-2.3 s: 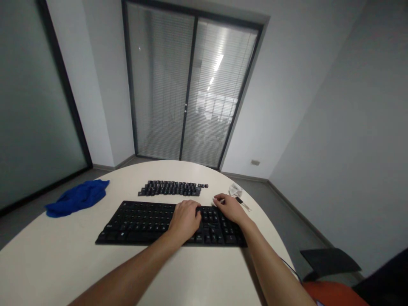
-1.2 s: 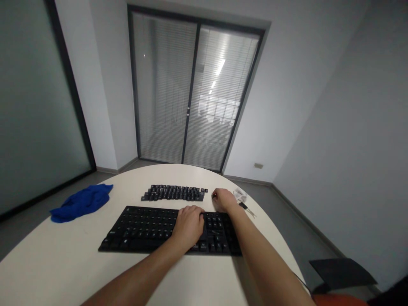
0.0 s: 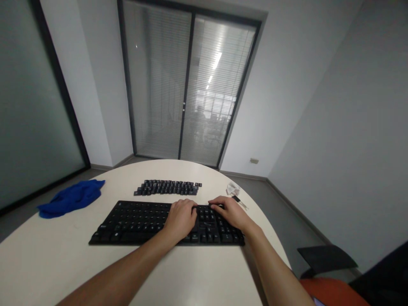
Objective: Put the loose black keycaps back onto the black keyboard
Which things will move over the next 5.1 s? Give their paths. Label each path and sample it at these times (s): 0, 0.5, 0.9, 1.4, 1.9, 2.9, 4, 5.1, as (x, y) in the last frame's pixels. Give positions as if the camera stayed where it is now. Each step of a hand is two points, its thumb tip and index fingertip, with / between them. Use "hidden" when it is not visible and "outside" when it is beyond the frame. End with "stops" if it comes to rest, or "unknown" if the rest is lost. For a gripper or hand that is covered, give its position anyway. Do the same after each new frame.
black keycap: (200, 184) (200, 184) (200, 184) (200, 184) (200, 184) (200, 185) (210, 193) (206, 195)
black keycap: (196, 184) (196, 184) (196, 184) (196, 184) (196, 184) (197, 184) (206, 194) (205, 204)
right hand: (212, 205)/(208, 203) (211, 207)/(206, 206) (212, 207)/(207, 207) (212, 208)/(208, 208) (212, 206)/(208, 204) (202, 187)/(195, 182) (209, 196)/(207, 192) (208, 206)/(203, 203)

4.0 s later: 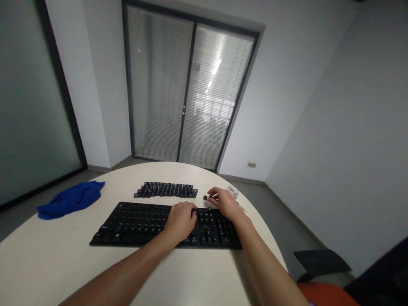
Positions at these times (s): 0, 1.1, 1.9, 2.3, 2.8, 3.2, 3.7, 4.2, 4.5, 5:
black keycap: (210, 196) (206, 198) (206, 198) (206, 198) (206, 198) (207, 198) (200, 199) (199, 208) stops
black keycap: (205, 197) (205, 207) (205, 208) (207, 209) hidden hidden hidden hidden hidden hidden
left hand: (194, 212)/(197, 210) (194, 212)/(197, 210) (194, 212)/(197, 211) (194, 212)/(197, 210) (196, 205)/(198, 204) (203, 200)/(207, 201) (201, 201)/(202, 198) (199, 208)/(201, 206) stops
right hand: (209, 199)/(207, 195) (208, 209)/(202, 205) (207, 210)/(202, 207) (210, 204)/(207, 207) stops

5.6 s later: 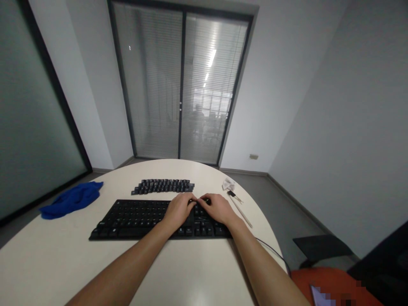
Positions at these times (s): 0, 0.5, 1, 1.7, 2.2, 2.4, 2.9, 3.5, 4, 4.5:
black keyboard: (166, 218) (166, 218) (166, 218) (167, 219) (193, 217) stops
black keycap: hidden hidden hidden hidden hidden hidden (190, 189) (190, 189) (202, 206) (204, 211)
left hand: (194, 203)/(197, 201) (195, 202)/(196, 201) (193, 201)/(195, 204) (182, 185)/(188, 191) (166, 204)/(162, 201) (161, 210)/(160, 201) stops
right hand: (199, 199)/(200, 201) (197, 199)/(201, 202) (197, 201)/(201, 203) (195, 206)/(193, 200) (210, 202)/(208, 201) (209, 200)/(208, 201) (200, 193)/(199, 193) (191, 191)/(190, 190) (204, 207)/(203, 206) (206, 213)/(205, 212)

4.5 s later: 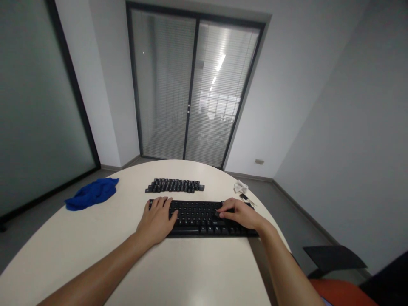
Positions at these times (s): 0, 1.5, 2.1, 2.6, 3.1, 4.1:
black keycap: hidden (192, 190) (192, 190) (192, 190) (194, 190) (206, 212)
right hand: (219, 215)/(217, 213) (219, 218)/(215, 218) (209, 207)/(206, 208) (203, 201)/(202, 200) (196, 192)/(194, 188) (207, 214)/(205, 213)

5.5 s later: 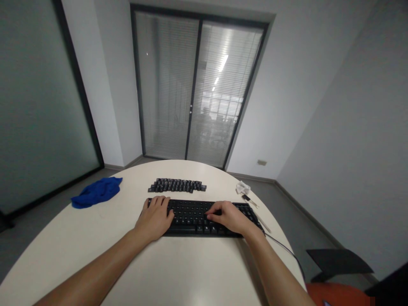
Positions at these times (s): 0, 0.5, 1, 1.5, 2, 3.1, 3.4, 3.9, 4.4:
black keycap: hidden (191, 191) (191, 191) (191, 191) (193, 190) (204, 211) (206, 212) stops
left hand: (171, 208)/(170, 200) (171, 208)/(170, 199) (172, 207)/(169, 196) (184, 193)/(187, 191) (191, 191)/(195, 192) (201, 213)/(204, 210) (202, 215)/(207, 212) stops

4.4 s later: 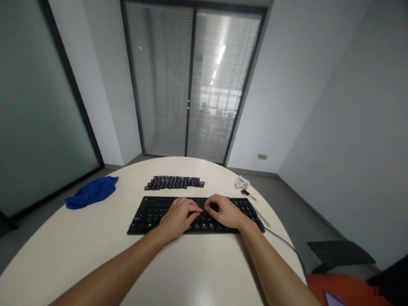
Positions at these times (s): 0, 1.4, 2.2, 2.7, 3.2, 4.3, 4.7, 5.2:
black keycap: (186, 187) (186, 187) (186, 187) (187, 186) (187, 186) (191, 207) stops
left hand: (199, 213)/(204, 211) (194, 212)/(199, 210) (185, 194)/(187, 192) (184, 189)/(188, 186) (186, 187)/(190, 187) (192, 209)/(195, 206) (193, 211)/(196, 204) (194, 213)/(196, 205)
right hand: (208, 209)/(205, 210) (199, 213)/(201, 199) stops

